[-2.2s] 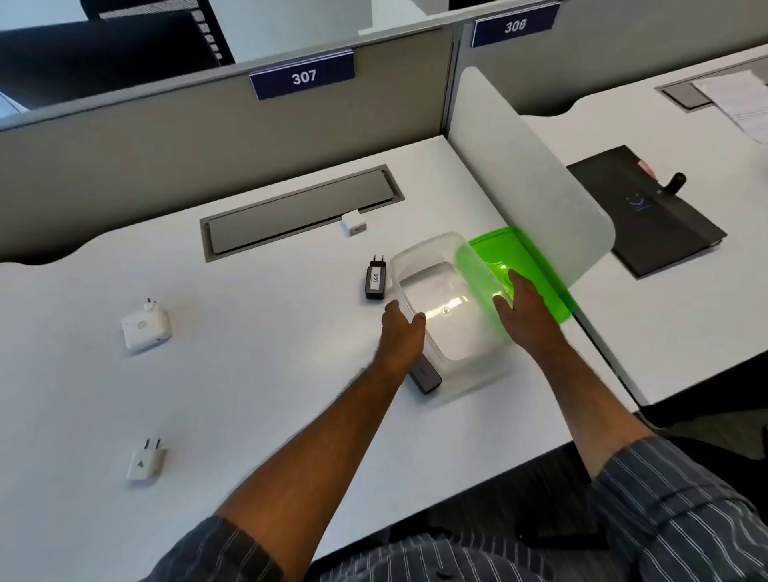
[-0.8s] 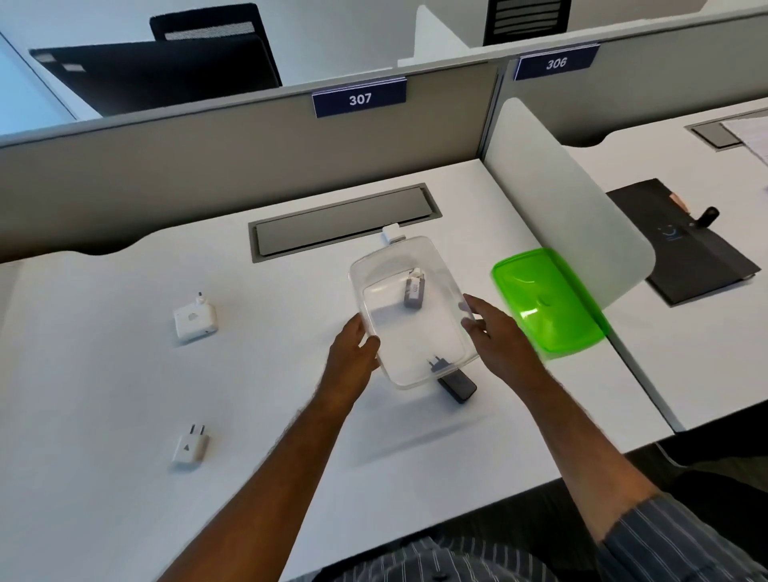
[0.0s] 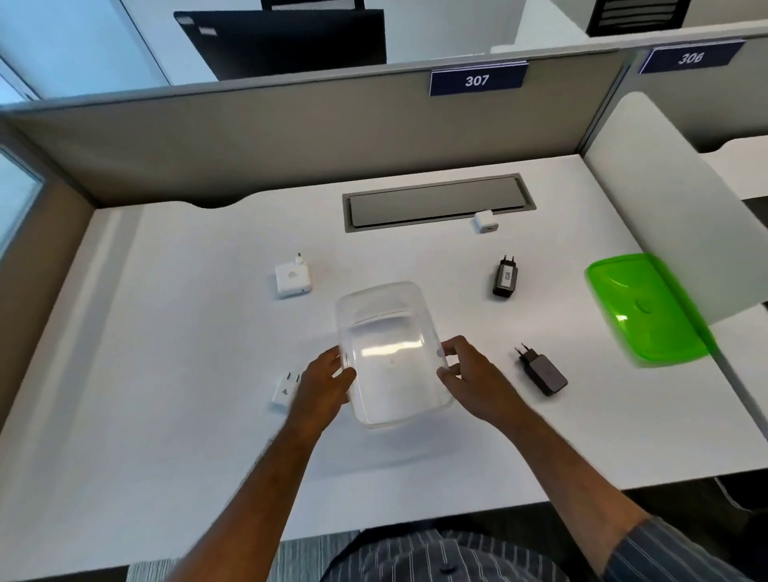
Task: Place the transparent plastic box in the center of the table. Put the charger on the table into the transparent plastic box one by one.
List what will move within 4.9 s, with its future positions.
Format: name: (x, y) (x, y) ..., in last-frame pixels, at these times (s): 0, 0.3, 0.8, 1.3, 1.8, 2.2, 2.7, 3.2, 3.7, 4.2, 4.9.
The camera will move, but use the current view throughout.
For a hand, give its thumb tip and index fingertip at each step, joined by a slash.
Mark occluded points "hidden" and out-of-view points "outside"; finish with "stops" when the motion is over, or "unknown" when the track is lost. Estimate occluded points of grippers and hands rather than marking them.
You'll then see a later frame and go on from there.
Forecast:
transparent plastic box: (392, 354) (381, 370) (372, 371) stops
large white square charger: (292, 278) (292, 278) (292, 278) (292, 278) (292, 278) (292, 278) (286, 273) (283, 269) (298, 283) (351, 366) (352, 411)
left hand: (353, 366)/(355, 349) (339, 388)/(340, 363) (334, 381)/(326, 357) (286, 365)/(277, 346) (250, 355)/(229, 336) (252, 357)/(228, 337) (251, 358)/(226, 337) (252, 359)/(228, 339) (250, 361)/(229, 338) (278, 360)/(265, 333) (325, 384)/(319, 374)
right hand: (441, 371)/(442, 357) (426, 392)/(429, 381) (413, 390)/(417, 381) (408, 339)/(411, 330) (337, 303)/(335, 293) (291, 288)/(300, 274) (268, 286)/(295, 253) (270, 281)/(287, 253) (299, 307)/(299, 260) (361, 397)/(335, 341) (372, 436)/(340, 385)

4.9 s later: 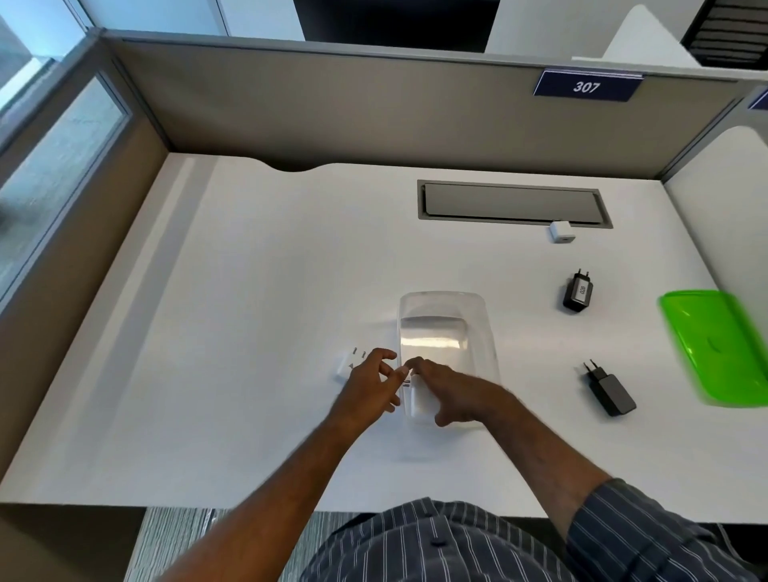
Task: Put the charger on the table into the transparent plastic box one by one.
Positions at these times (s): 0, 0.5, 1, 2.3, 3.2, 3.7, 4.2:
small white charger with logo: (349, 365) (349, 365) (349, 365) (337, 366) (432, 329) (419, 365) (417, 371)
left hand: (405, 365)/(394, 355) (404, 366)/(395, 355) (338, 366)/(326, 343) (312, 382)/(291, 353) stops
right hand: (441, 425)/(412, 370) (439, 413)/(416, 383) (404, 354)/(403, 342) (346, 373)/(333, 353) (422, 345)/(428, 322) (413, 380)/(418, 360) (423, 368)/(416, 358)

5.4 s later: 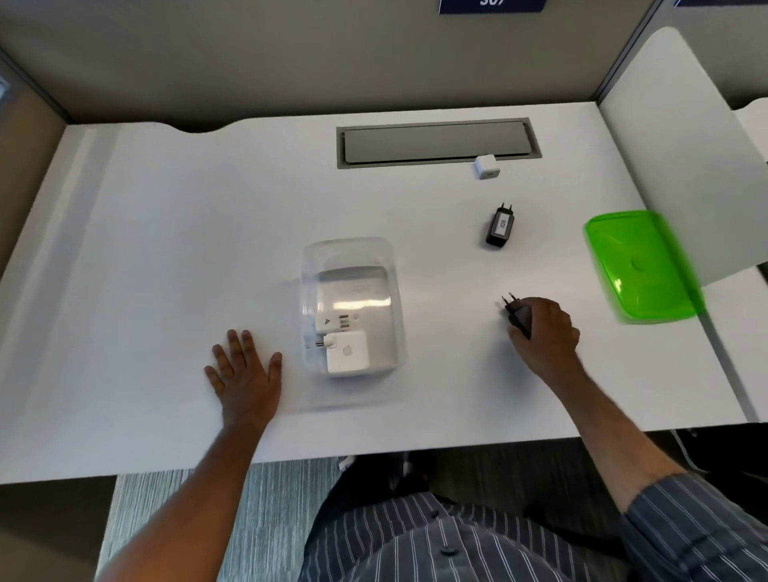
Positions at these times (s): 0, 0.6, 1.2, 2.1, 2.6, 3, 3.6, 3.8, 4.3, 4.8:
black charger: (522, 317) (519, 316) (446, 293) (374, 338) (384, 351) stops
black charger with label: (500, 227) (500, 227) (500, 227) (500, 227) (500, 227) (500, 227) (500, 227) (498, 224) (500, 223) (460, 241)
right hand: (514, 334)/(524, 311) (522, 337)/(526, 311) (436, 293)/(444, 247) (379, 324)/(365, 309) (375, 323)/(372, 322) (371, 268)/(368, 256) (473, 258)/(484, 229) (479, 246)/(490, 221) (491, 233)/(489, 230) (459, 252)/(454, 230)

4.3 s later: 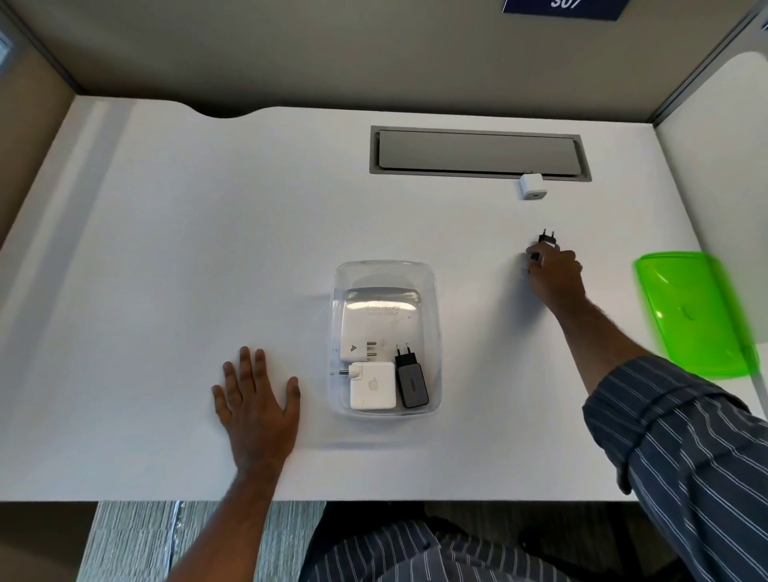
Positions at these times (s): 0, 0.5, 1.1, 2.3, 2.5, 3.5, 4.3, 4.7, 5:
black charger with label: (542, 251) (505, 273) (444, 295) (370, 317) (369, 318) (377, 319) stops
small white cube charger: (533, 186) (533, 186) (533, 186) (533, 186) (533, 186) (533, 186) (524, 186) (483, 221) (468, 254)
right hand: (535, 263)/(531, 258) (507, 288)/(504, 263) (445, 296)/(434, 277) (383, 313)/(383, 311) (388, 314)/(383, 306) (490, 227)/(508, 203) (501, 221)/(522, 198) (488, 253)/(490, 231) (473, 272)/(476, 265)

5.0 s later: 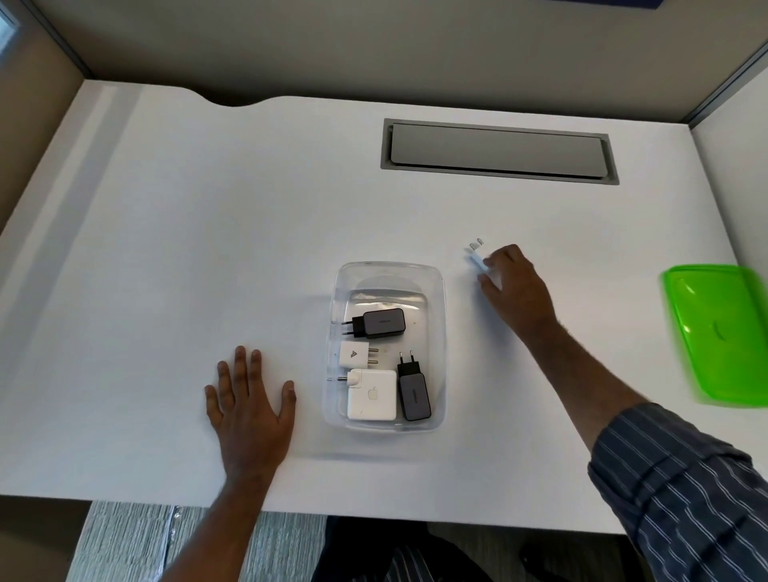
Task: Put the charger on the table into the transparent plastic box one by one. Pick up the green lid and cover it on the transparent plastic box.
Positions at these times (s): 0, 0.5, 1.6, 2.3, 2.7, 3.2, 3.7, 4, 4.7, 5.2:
small white cube charger: (481, 258) (485, 301) (378, 297) stops
left hand: (284, 388)/(251, 357) (284, 388)/(251, 357) (283, 387)/(249, 357) (283, 388)/(249, 357) (284, 389)/(251, 358) (278, 390)/(262, 358) (305, 301)/(293, 265) (385, 278)/(374, 241) (576, 335)/(558, 299) (627, 365)/(605, 328)
right hand: (486, 278)/(489, 270) (486, 314)/(496, 303) (396, 312)/(380, 292) (391, 302)/(375, 299) (388, 323)/(384, 321) (398, 328)/(406, 296) (460, 328)/(481, 298) (534, 340)/(541, 330) (653, 402)/(684, 372) (685, 405)/(704, 389)

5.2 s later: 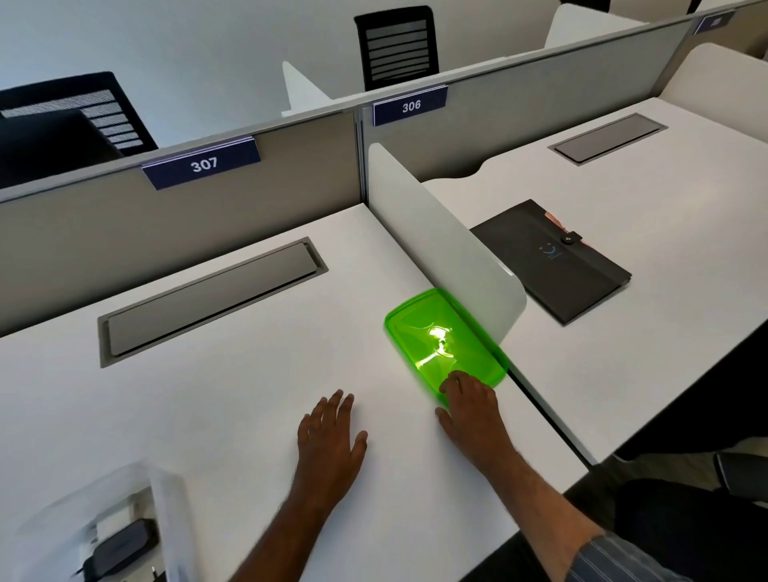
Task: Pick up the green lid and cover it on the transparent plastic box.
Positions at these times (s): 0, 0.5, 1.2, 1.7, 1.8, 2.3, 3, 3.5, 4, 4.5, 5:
green plastic lid: (443, 346) (443, 344) (331, 343) (173, 413) (139, 432) (102, 519) outside (117, 572) (126, 569) (123, 572) (117, 576)
left hand: (362, 432)/(348, 402) (365, 429)/(352, 398) (303, 399)/(295, 381) (133, 440)/(171, 423) (98, 460)/(136, 444) (23, 580)/(16, 561) outside outside outside outside outside
right hand: (442, 424)/(447, 401) (452, 408)/(455, 401) (354, 412)/(363, 407) (189, 513)/(205, 508) (155, 537)/(172, 528) outside/(88, 551) outside/(111, 538) outside/(129, 525) outside/(143, 517) outside/(155, 570) outside

